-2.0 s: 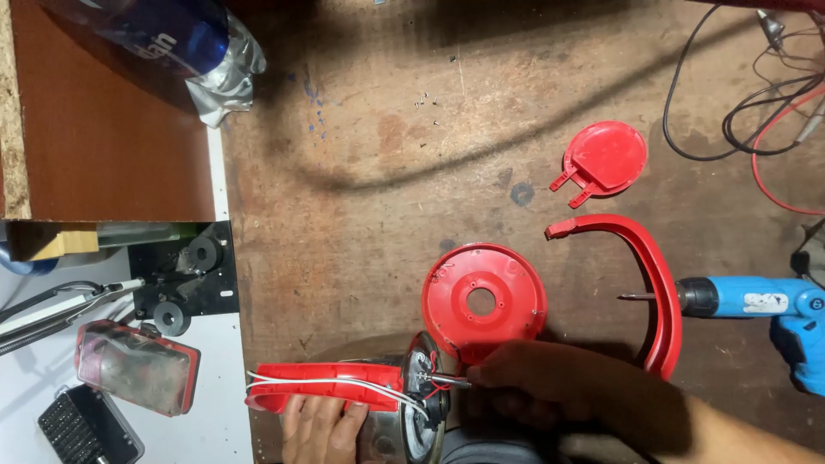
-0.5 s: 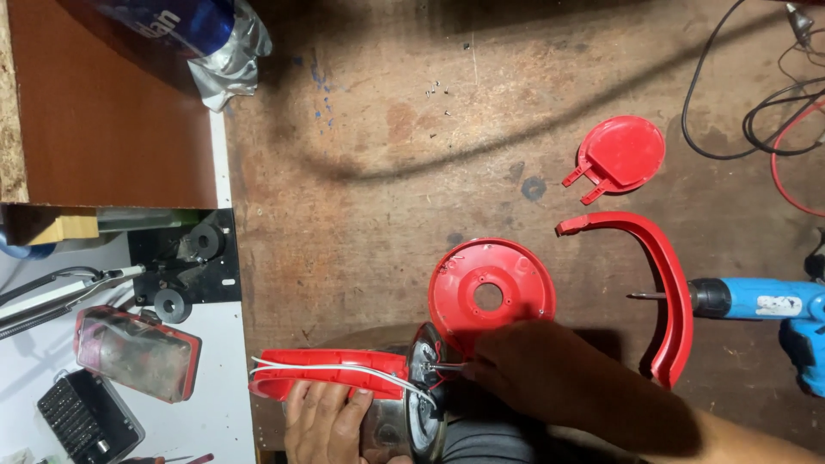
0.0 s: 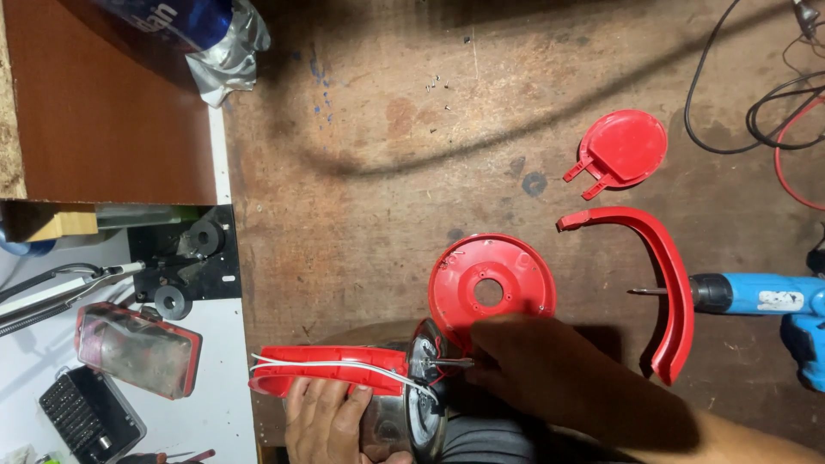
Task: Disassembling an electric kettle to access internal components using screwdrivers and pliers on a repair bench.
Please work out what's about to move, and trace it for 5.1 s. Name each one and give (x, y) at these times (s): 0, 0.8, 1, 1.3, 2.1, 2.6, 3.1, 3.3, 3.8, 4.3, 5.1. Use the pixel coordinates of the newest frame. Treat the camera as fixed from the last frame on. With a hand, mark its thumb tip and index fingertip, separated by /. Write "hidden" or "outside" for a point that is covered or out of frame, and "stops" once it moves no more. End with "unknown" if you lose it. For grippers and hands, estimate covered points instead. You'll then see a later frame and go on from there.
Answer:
steel kettle with red handle: (366, 393) (367, 395) (365, 396) (367, 394) (367, 393) (365, 394) (363, 411) (360, 415) (350, 427) (349, 413) (352, 411)
red and black nut driver: (477, 363) (480, 366) (481, 367) (481, 366) (480, 364) (482, 364) (487, 357) (478, 354) (475, 350) (465, 335) (470, 334)
black kettle thermostat connector: (436, 389) (439, 393) (440, 395) (441, 393) (441, 391) (443, 394) (445, 401) (445, 402) (432, 411) (423, 390) (429, 386)
left hand: (409, 458)/(363, 386) (409, 461)/(362, 391) (407, 462)/(362, 393) (411, 461)/(365, 390) (411, 460)/(363, 389) (408, 457)/(361, 385) (406, 451)/(362, 381) (404, 446)/(360, 377) (402, 446)/(354, 377) (391, 424)/(345, 361) (394, 426)/(344, 363)
right hand: (471, 380)/(494, 366) (469, 361)/(494, 371) (474, 395)/(496, 368) (475, 382)/(496, 368) (473, 360)/(501, 367) (476, 376)/(501, 368) (477, 373)/(500, 352) (466, 355)/(497, 364) (463, 341)/(514, 352) (456, 328)/(500, 340) (457, 346)/(479, 335)

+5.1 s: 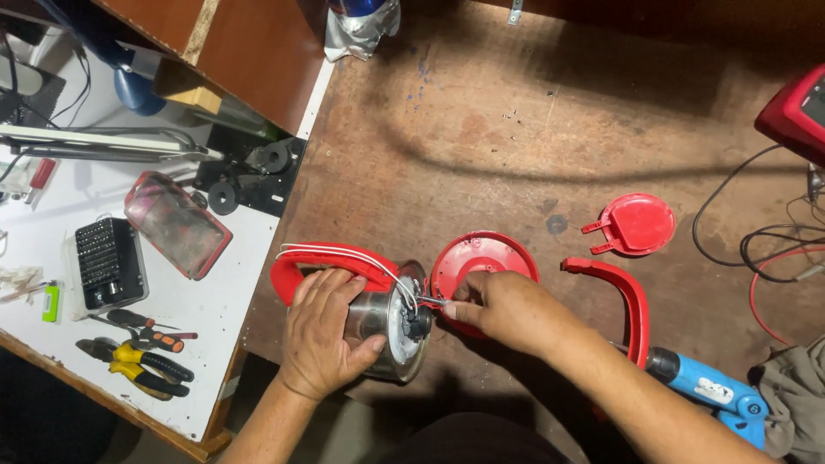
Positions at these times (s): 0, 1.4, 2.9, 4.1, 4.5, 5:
red and black nut driver: (462, 307) (468, 313) (459, 311) (539, 236) stops
left hand: (383, 339)/(361, 282) (392, 357)/(364, 301) (392, 359)/(363, 300) (388, 369)/(358, 311) stops
right hand: (448, 311)/(467, 312) (462, 324)/(473, 320) (456, 305)/(472, 325) (420, 323)/(410, 322) (421, 334)/(415, 325) (418, 334)/(418, 328)

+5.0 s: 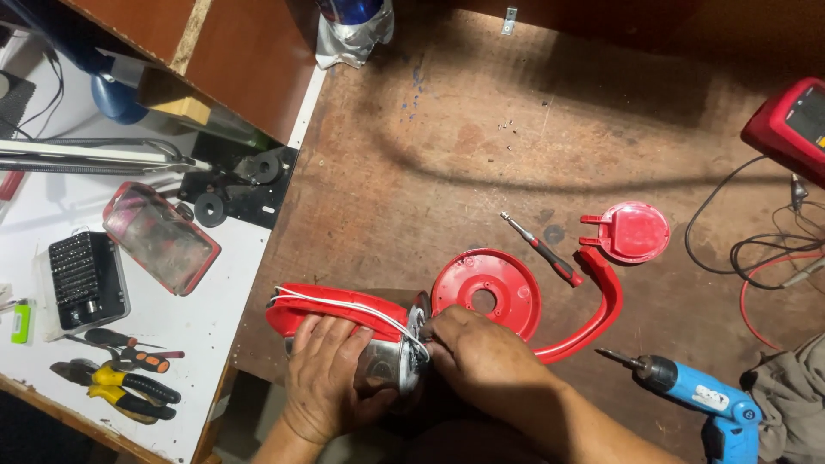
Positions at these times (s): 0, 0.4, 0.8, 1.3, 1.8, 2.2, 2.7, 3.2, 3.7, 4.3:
steel kettle with red handle: (352, 345) (350, 345) (361, 338) (382, 339) (389, 308) (401, 308) (335, 330) (325, 343) (331, 339) (327, 345)
black kettle thermostat connector: (424, 352) (424, 352) (445, 330) (460, 322) (454, 319) (450, 317) (445, 315) (431, 326) (436, 320) hidden
left hand: (398, 391)/(368, 333) (394, 384)/(364, 323) (419, 343)/(388, 287) (452, 358)/(398, 278) (333, 264)/(339, 248) (393, 252)/(365, 241) (295, 277)/(304, 291) (288, 295)/(303, 270) (309, 288)/(308, 264) (378, 350)/(349, 297)
right hand: (427, 351)/(425, 344) (426, 377)/(417, 329) (450, 355)/(441, 311) (464, 346)/(457, 299) (476, 314)/(469, 284) (490, 311)/(489, 284) (495, 326)/(494, 317) (444, 350)/(459, 312) (446, 329)/(452, 311) (391, 327)/(400, 316)

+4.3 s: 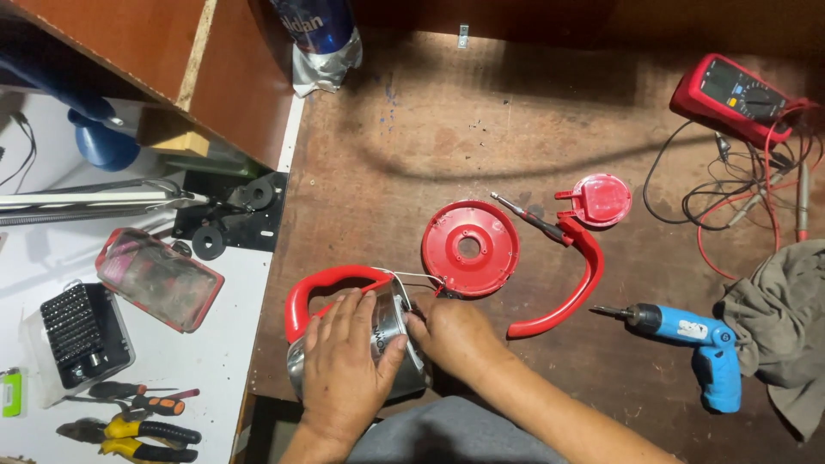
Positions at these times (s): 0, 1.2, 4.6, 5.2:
steel kettle with red handle: (357, 343) (354, 341) (418, 325) (404, 321)
left hand: (405, 338)/(369, 296) (440, 381)/(392, 299) (439, 353)/(401, 318) (425, 332)/(391, 305)
right hand: (409, 321)/(414, 311) (405, 306)/(408, 318) (748, 349)/(719, 331) (477, 369)/(471, 372)

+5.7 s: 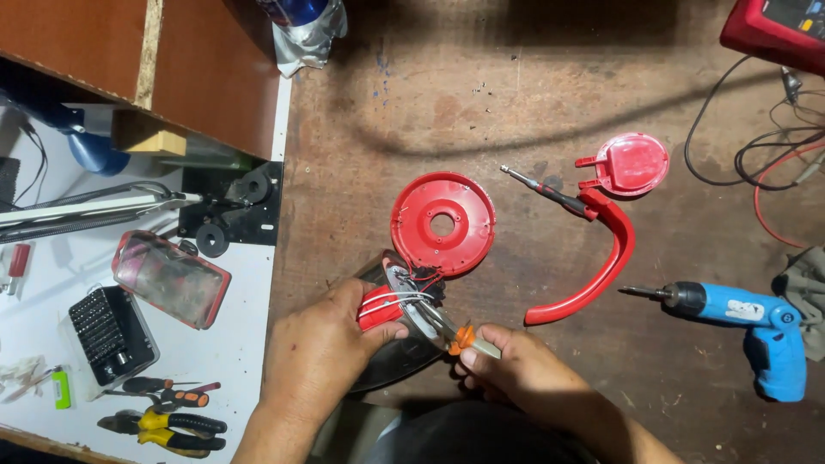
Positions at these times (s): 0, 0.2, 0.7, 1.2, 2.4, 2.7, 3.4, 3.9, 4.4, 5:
steel kettle with red handle: (378, 324) (377, 323) (368, 335) (368, 334) (402, 335) (404, 335) (402, 334) (387, 340) (374, 336) (333, 382)
round red base cover with center hole: (442, 226) (442, 226) (442, 226) (442, 226) (442, 226) (442, 226) (442, 226) (442, 226) (442, 226) (472, 239)
black kettle thermostat connector: (428, 286) (428, 286) (428, 286) (428, 286) (428, 286) (428, 286) (428, 286) (428, 286) (428, 286) (464, 304)
orange-handled needle-nose pliers: (462, 340) (460, 339) (462, 356) (479, 364) (482, 348) (485, 348) (481, 340) (523, 369) (472, 345) (506, 345)
left hand: (405, 332)/(365, 304) (410, 337)/(366, 308) (421, 345)/(382, 317) (431, 355)/(390, 320) (442, 362)/(397, 281) (443, 365)/(401, 280) (447, 370)/(402, 285) (410, 315)/(364, 261) (404, 439)/(389, 430) (412, 361)/(383, 351)
right hand: (461, 355)/(459, 361) (458, 347)/(456, 357) (454, 361)/(454, 375) (479, 380)/(479, 385) (471, 363)/(479, 373) (475, 363)/(490, 377) (471, 351)/(475, 374) (522, 388)/(508, 381) (476, 358)/(460, 349) (503, 357)/(515, 363)

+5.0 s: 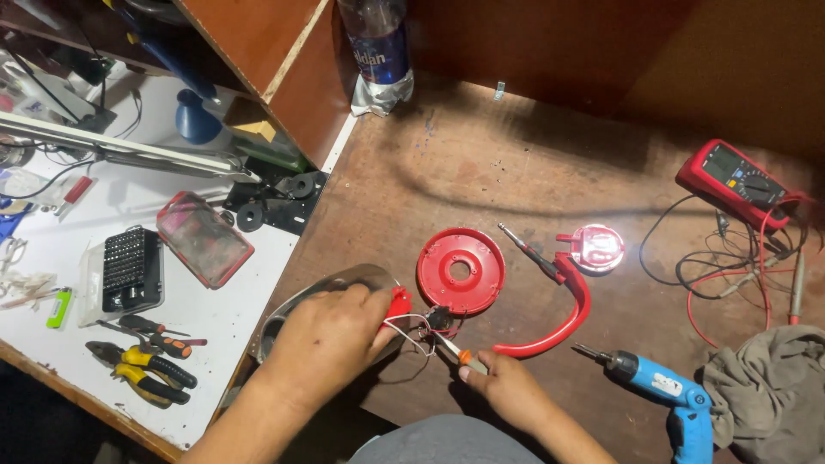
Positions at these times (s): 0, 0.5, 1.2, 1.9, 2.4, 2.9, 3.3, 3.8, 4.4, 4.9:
steel kettle with red handle: (331, 325) (345, 342) (362, 332) (340, 332) (330, 322) (327, 322) (320, 324) (320, 324) (320, 325) (327, 326)
round red base cover with center hole: (460, 271) (492, 212) stops
black kettle thermostat connector: (441, 321) (488, 266) stops
orange-handled needle-nose pliers: (467, 360) (537, 325) (722, 316) (708, 314) stops
blue cordless screwdriver: (666, 384) (666, 384) (666, 384) (650, 371) (503, 368) (444, 344) (433, 339) (444, 345) (448, 348) (466, 352)
left hand: (394, 330)/(376, 312) (429, 350)/(410, 319) (361, 366)/(346, 315) (381, 363)/(367, 312) (380, 344)/(361, 310) (372, 348)/(363, 309) (360, 336)/(358, 309) (368, 348)/(356, 311) (367, 344)/(355, 311) (389, 349)/(388, 315)
right hand: (462, 372)/(471, 380) (538, 338)/(522, 333) (710, 352)/(730, 331) (666, 424)/(669, 400) (528, 440)/(537, 366) (468, 404)/(481, 317) (455, 390)/(479, 312) (473, 400)/(487, 316) (476, 403)/(496, 318) (486, 405)/(516, 329)

